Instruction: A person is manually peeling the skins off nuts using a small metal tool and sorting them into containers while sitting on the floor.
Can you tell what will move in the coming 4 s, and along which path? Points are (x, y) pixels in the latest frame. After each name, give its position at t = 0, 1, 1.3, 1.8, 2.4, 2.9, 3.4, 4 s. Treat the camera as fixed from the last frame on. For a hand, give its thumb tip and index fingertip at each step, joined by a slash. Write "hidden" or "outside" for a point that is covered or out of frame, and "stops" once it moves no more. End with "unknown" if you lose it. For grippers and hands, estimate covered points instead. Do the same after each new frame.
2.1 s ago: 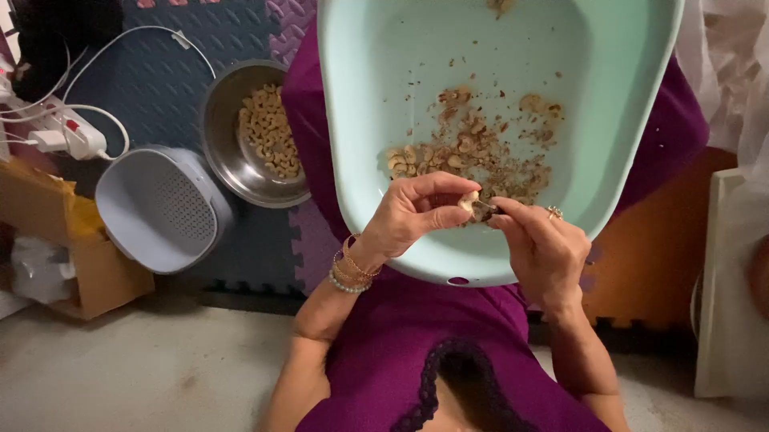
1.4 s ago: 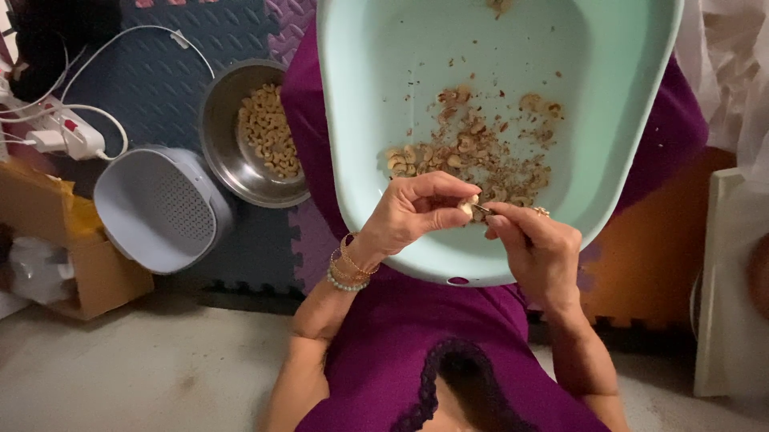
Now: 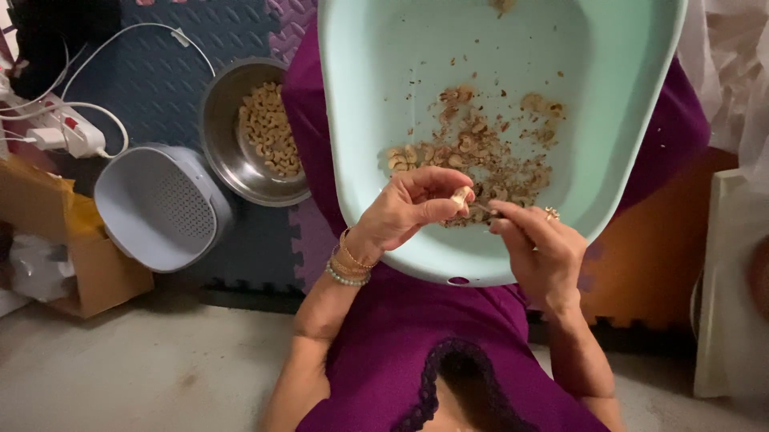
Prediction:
small metal peeling knife with black handle: (502, 216) (505, 218) (530, 205) (538, 210) (540, 197) (508, 169) (505, 188) (486, 189)
cashew nut: (460, 198) (461, 202) (433, 202) hidden hidden hidden hidden hidden
cashew nut: hidden hidden hidden hidden (480, 112) (483, 170) (470, 166) (451, 160)
left hand: (456, 210)/(465, 179) (452, 213)/(464, 184) (429, 222)/(438, 197) (306, 135)/(288, 114) (476, 116)/(478, 109) (473, 184)/(479, 162) (458, 183)/(464, 165) (446, 175)/(453, 149)
right hand: (503, 216)/(495, 210) (498, 206)/(490, 197) (531, 201)/(526, 186) (529, 204)/(527, 192) (529, 199)/(533, 180) (489, 177)/(493, 166) (483, 177)/(479, 157) (476, 185)/(466, 171)

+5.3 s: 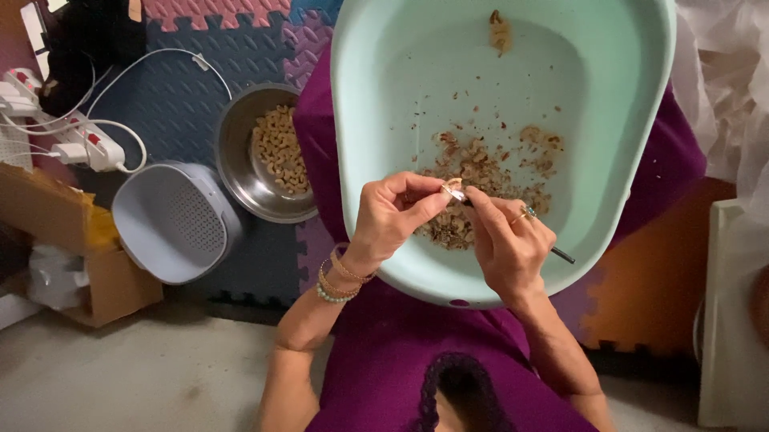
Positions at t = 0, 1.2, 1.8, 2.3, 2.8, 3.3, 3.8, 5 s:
small metal peeling knife with black handle: (493, 212) (494, 213) (495, 212) (489, 208) (498, 200) (499, 211) (506, 191) (502, 190)
cashew nut: (452, 186) (453, 186) (448, 187) (454, 183) (453, 183) (453, 187) (470, 215) (465, 196)
left hand: (449, 199)/(445, 185) (450, 199)/(445, 184) (442, 196)/(439, 186) (446, 195)/(444, 184) (446, 193)/(447, 179) (447, 194)/(445, 185) (464, 222)/(463, 213) (461, 207)/(459, 198)
right hand: (476, 200)/(469, 189) (479, 204)/(473, 192) (476, 198)/(470, 187) (476, 198)/(470, 188) (492, 193)/(486, 182) (491, 202)/(482, 193) (500, 182)/(493, 173) (499, 180)/(489, 169)

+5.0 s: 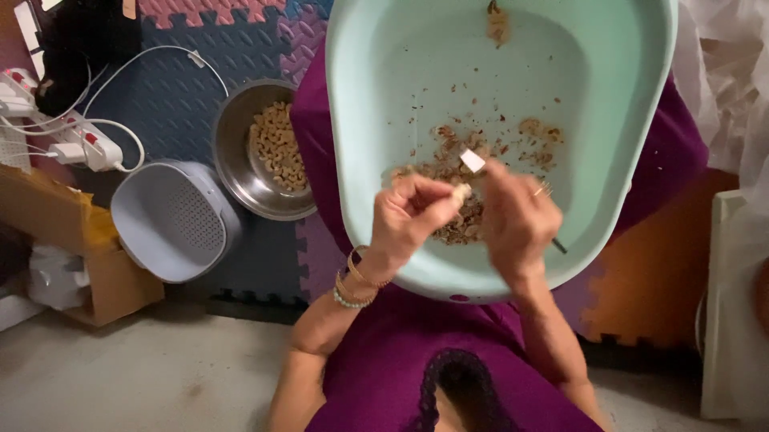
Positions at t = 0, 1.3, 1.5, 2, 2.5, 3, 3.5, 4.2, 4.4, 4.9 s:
small metal peeling knife with black handle: (499, 186) (497, 216) (496, 215) (500, 208) (496, 215) (494, 215) (498, 210) (499, 211) (511, 199) (496, 212)
left hand: (458, 204)/(456, 194) (450, 190)/(459, 178) (450, 189)/(458, 180) (451, 193)/(457, 183) (448, 192)/(453, 180) (450, 196)/(455, 183) (457, 205)/(455, 182) (460, 206)/(455, 187) (459, 211)/(457, 193) (454, 196)/(459, 184)
right hand: (495, 176)/(485, 166) (489, 211)/(483, 206) (489, 210)/(481, 203) (488, 199)/(486, 189) (485, 209)/(479, 203) (484, 208)/(478, 201) (488, 205)/(482, 196) (487, 201)/(482, 187) (500, 188)/(497, 183) (488, 204)/(482, 198)

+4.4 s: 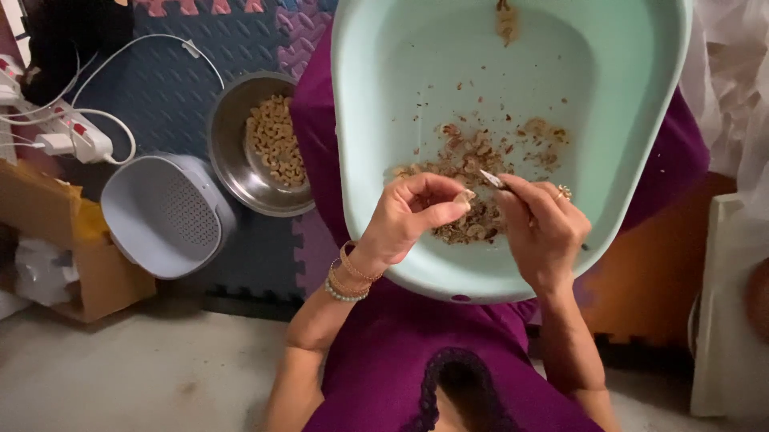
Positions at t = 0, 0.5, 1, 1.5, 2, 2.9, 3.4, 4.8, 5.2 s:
small metal peeling knife with black handle: (517, 198) (501, 211) (504, 212) (495, 208) (509, 195) (501, 199) (506, 197) (486, 218) (487, 220)
left hand: (464, 210)/(462, 191) (459, 194)/(464, 182) (459, 196)/(462, 185) (455, 193)/(453, 180) (448, 188)/(454, 173) (457, 195)/(466, 186) (458, 201)/(469, 201) (451, 204)/(452, 185) (454, 208)/(456, 190)
right hand: (506, 187)/(503, 182) (493, 203)/(487, 196) (493, 203)/(487, 193) (482, 198)/(478, 188) (489, 196)/(487, 183) (483, 202)/(477, 199) (489, 200)/(484, 199) (480, 213)/(469, 199) (478, 215)/(468, 202)

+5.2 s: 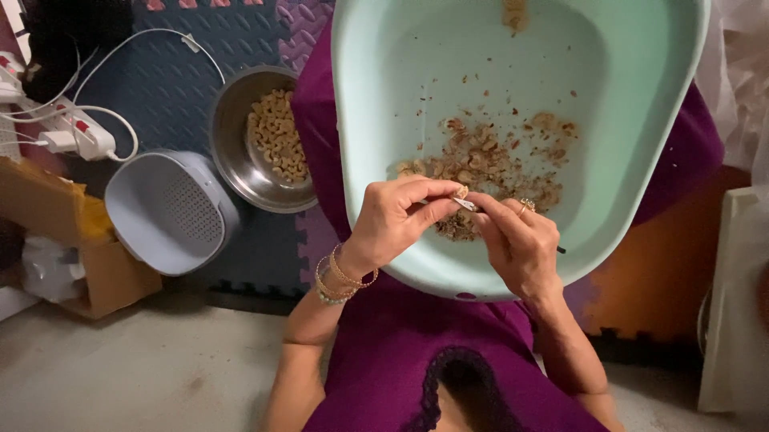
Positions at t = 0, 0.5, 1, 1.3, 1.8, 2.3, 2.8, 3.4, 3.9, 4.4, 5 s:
small metal peeling knife with black handle: (490, 216) (508, 202) (510, 205) (508, 192) (491, 201) (491, 197) (495, 195) (495, 195) (494, 198) (493, 197) (511, 191)
cashew nut: (461, 192) (475, 222) (473, 205) (463, 184) (464, 171) (466, 174) (470, 166) (472, 171) (470, 169) (472, 167) (474, 174)
left hand: (456, 204)/(459, 186) (465, 231)/(472, 220) (471, 212)/(476, 196) (456, 193)/(461, 180) (467, 181)/(463, 166) (464, 180)/(458, 168) (468, 177)/(466, 165) (473, 181)/(467, 167) (465, 178)/(467, 166) (468, 181)/(466, 167) (466, 186)/(467, 171)
right hand: (481, 211)/(471, 197) (505, 196)/(493, 183) (490, 203)/(487, 202) (512, 196)/(491, 174) (489, 199)/(477, 181) (487, 193)/(477, 175) (497, 195)/(486, 177) (493, 191)/(484, 174) (493, 197)/(481, 178) (490, 195)/(482, 177) (511, 191)/(498, 172)

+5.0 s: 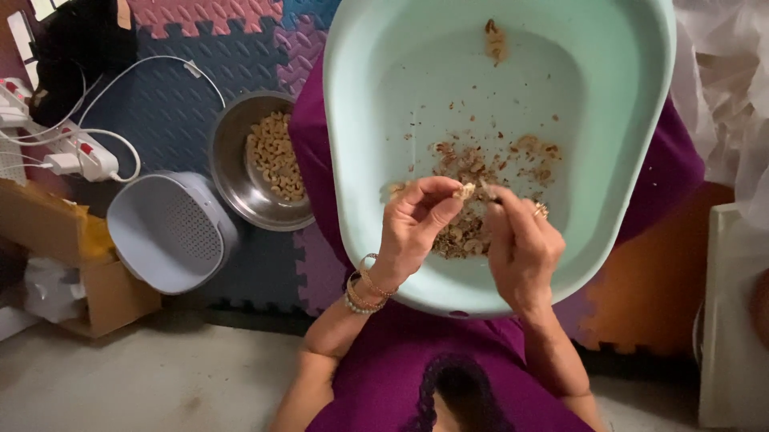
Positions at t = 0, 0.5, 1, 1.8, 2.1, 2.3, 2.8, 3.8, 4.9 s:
small metal peeling knife with black handle: (501, 206) (486, 215) (498, 207) (488, 216) (515, 197) (553, 202) (572, 214) (544, 203) (522, 207)
cashew nut: (465, 191) (466, 185) (469, 196) (464, 191) (467, 201) (413, 220) hidden hidden hidden
cashew nut: hidden hidden hidden hidden hidden hidden hidden (510, 192) (491, 206)
left hand: (458, 203)/(459, 188) (466, 202)/(458, 185) (469, 208)/(466, 195) (462, 204)/(457, 189) (462, 212)/(463, 199) (400, 225)/(401, 215) (308, 160)/(290, 140) (504, 213)/(519, 178) (478, 207)/(489, 190)
right hand: (501, 207)/(488, 189) (483, 214)/(475, 200) (497, 205)/(486, 190) (482, 211)/(474, 193) (513, 192)/(502, 178) (560, 200)/(537, 188) (594, 199)/(568, 182) (515, 196)/(522, 186) (490, 214)/(499, 197)

